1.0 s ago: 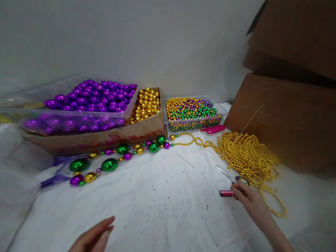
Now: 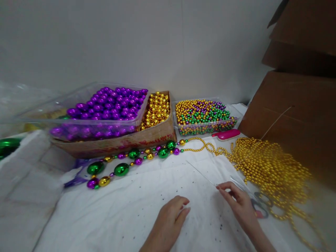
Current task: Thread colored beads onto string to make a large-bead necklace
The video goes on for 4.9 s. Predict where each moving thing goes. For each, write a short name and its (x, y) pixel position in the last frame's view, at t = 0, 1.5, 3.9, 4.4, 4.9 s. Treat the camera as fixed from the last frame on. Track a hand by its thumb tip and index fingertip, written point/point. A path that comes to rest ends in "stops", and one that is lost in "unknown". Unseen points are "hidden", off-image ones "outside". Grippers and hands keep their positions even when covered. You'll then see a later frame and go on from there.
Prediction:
short strand of small gold beads: (304, 230) (304, 230) (302, 232) (245, 250) outside
right hand: (222, 189)/(220, 191) (218, 202)/(221, 201) unknown

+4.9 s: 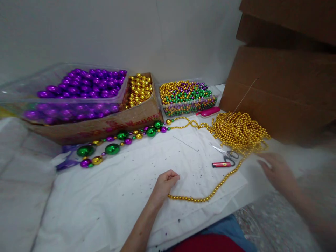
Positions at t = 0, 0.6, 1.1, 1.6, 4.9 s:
black-handled scissors: (226, 155) (218, 150) (228, 153) (218, 207) (193, 166)
short strand of small gold beads: (202, 200) (198, 202) (199, 200) (198, 199) (178, 213)
left hand: (181, 177)/(179, 180) (177, 176)/(176, 179) (177, 174)/(176, 177) (183, 170)/(181, 173) (152, 214)/(151, 227)
right hand: (255, 155)/(250, 155) (228, 157)/(226, 157) (234, 157)/(230, 151) (233, 212)/(213, 217) (157, 205)/(148, 195)

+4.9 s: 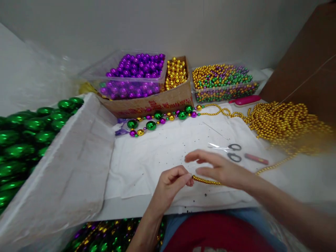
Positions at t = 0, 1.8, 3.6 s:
short strand of small gold beads: (211, 182) (219, 178) (229, 205)
left hand: (189, 176)/(189, 185) (203, 195)/(199, 203) (183, 205)/(182, 211)
right hand: (197, 168)/(189, 159) (210, 201)/(206, 196) (275, 208)/(271, 207)

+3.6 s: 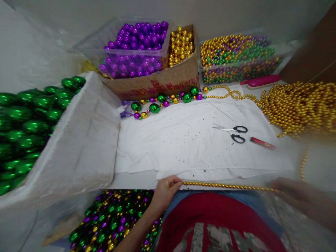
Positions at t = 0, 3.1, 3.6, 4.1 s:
short strand of small gold beads: (228, 186) (218, 179) (224, 172) (244, 141)
right hand: (277, 193)/(271, 191) (275, 182)/(274, 184) (284, 172)/(285, 174) (280, 151)/(280, 152)

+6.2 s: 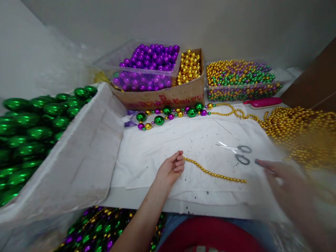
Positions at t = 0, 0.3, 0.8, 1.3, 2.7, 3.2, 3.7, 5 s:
black-handled scissors: (236, 151) (236, 151) (236, 151) (236, 151) (236, 151) (236, 151) (236, 151) (204, 163)
short strand of small gold beads: (213, 174) (210, 173) (206, 170) stops
left hand: (180, 154)/(180, 154) (178, 154)/(179, 154) (187, 174)/(187, 173) (192, 174)/(191, 180) (199, 167)/(199, 172) (201, 162)/(200, 168) (208, 162)/(206, 166) (194, 138)/(190, 140)

